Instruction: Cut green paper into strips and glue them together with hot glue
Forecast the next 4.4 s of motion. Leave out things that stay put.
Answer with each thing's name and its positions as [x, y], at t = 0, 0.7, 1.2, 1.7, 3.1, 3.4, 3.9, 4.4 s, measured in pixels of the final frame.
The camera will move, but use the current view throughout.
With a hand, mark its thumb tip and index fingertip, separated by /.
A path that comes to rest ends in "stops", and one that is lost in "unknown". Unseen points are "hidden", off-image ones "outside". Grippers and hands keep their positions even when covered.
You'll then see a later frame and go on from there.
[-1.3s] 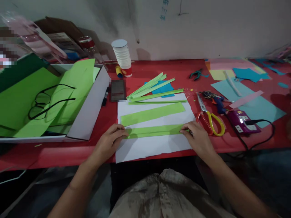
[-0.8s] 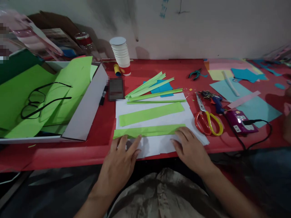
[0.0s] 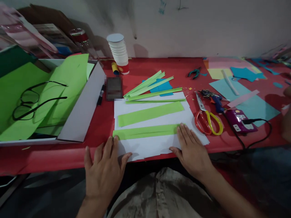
left hand: [128, 152]/[118, 135] [160, 134]/[160, 132] [160, 134]/[161, 128] [156, 138]/[163, 130] [145, 136]/[149, 130] [138, 137]/[143, 131] [116, 141]/[124, 135] [107, 150]/[117, 139]
right hand: [170, 146]/[176, 128] [179, 132]/[177, 125] [181, 126]/[178, 129] [185, 131]/[177, 130] [165, 143]/[161, 129] stops

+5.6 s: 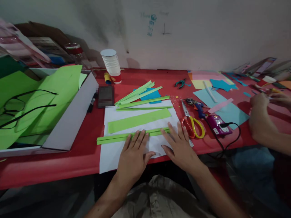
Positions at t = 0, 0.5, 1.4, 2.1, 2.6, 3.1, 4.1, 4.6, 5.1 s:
folded green paper strip: [138, 136] [135, 137] [137, 137] [137, 137] [136, 133] [140, 114] [138, 106] [137, 104] [133, 103]
left hand: [153, 151]/[150, 135] [127, 155]/[127, 139] [142, 134]/[144, 135] [143, 133]/[144, 134] [135, 131]/[134, 134] [147, 105]/[149, 102] [145, 104]/[141, 110] [143, 102]/[143, 112] [134, 103]/[137, 105]
right hand: [162, 146]/[161, 130] [164, 143]/[159, 133] [164, 137]/[159, 134] [157, 135]/[154, 131] [161, 125]/[164, 119] [145, 92]/[149, 99] [148, 95]/[151, 98] [146, 93]/[149, 95] [155, 90]/[158, 90]

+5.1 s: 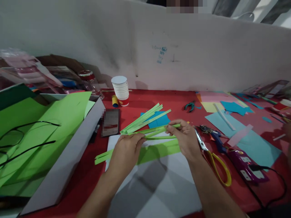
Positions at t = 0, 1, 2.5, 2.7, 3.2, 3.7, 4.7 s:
folded green paper strip: [142, 138] [173, 125] [179, 125] [166, 127] [162, 128] [163, 128] [147, 135]
left hand: [143, 138]/[146, 138] [143, 134]/[143, 138] [140, 136]/[140, 139] [133, 133]/[132, 135] [127, 132]/[126, 132] [130, 132]/[130, 133] [145, 139]/[146, 145]
right hand: [168, 125]/[171, 124] [175, 120]/[173, 121] [167, 126]/[169, 125] [178, 121]/[181, 121] [194, 115]/[194, 118] [195, 114]/[195, 118] [152, 134]/[152, 136]

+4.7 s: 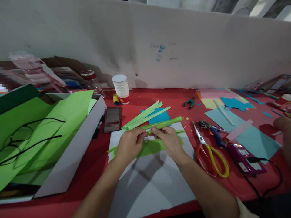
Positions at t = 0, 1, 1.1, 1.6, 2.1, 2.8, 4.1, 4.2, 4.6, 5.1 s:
folded green paper strip: [146, 130] [148, 127] [148, 127] [191, 114] [145, 139] [154, 124] [164, 126] stops
left hand: [145, 134]/[146, 139] [141, 131]/[141, 136] [142, 131]/[142, 136] [136, 126]/[136, 130] [147, 131]/[147, 134] [154, 140]/[154, 143] [161, 143]/[157, 144] [160, 142]/[157, 143] [159, 142]/[157, 142] [156, 139]/[154, 139]
right hand: [151, 128]/[151, 130] [176, 114]/[176, 114] [164, 120]/[164, 120] [179, 115]/[178, 115] [149, 140]/[141, 141] [154, 131]/[154, 133] [169, 119]/[170, 121] [169, 119]/[170, 121] [174, 116]/[177, 117] [177, 116]/[179, 111]

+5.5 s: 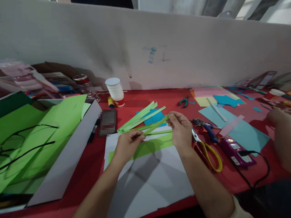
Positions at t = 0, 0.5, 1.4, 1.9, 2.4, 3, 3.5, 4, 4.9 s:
folded green paper strip: [156, 127] [150, 125] [133, 130] [124, 129] [127, 129] [127, 129] [137, 126] [132, 134] [136, 130]
red and yellow handled scissors: [201, 144] [201, 144] [201, 144] [201, 144] [201, 144] [201, 144] [199, 143] [171, 164] [161, 164]
left hand: [145, 137]/[145, 137] [138, 133]/[139, 133] [120, 121]/[116, 123] [111, 120]/[112, 119] [115, 121]/[117, 120] [128, 124]/[128, 128] [138, 128]/[138, 135] [136, 128]/[137, 133] [138, 130]/[134, 139]
right hand: [170, 115]/[170, 113] [167, 116]/[168, 118] [145, 135]/[142, 139] [139, 141]/[139, 139] [141, 138]/[139, 141] [141, 145]/[138, 142] [204, 157]/[200, 146] [187, 186]/[170, 170] [182, 171]/[162, 173]

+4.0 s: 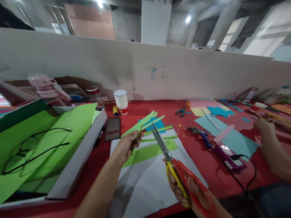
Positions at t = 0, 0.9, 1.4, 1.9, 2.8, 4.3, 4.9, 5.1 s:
folded green paper strip: [137, 137] [141, 133] [145, 134] [144, 132] [128, 126] [137, 134] [136, 134] [134, 134]
folded green paper strip: hidden hidden hidden hidden [158, 142] [159, 129] stops
red and yellow handled scissors: [171, 161] [163, 159] [168, 157] [180, 151] [194, 144] stops
left hand: [141, 132]/[142, 136] [143, 133]/[139, 141] [145, 134]/[141, 141] [140, 132]/[139, 139] [135, 128]/[136, 130] [146, 134]/[141, 134] [154, 140]/[152, 140] [152, 139]/[150, 139]
right hand: [185, 178]/[171, 168] [181, 164]/[164, 169] [195, 164]/[168, 165] unknown

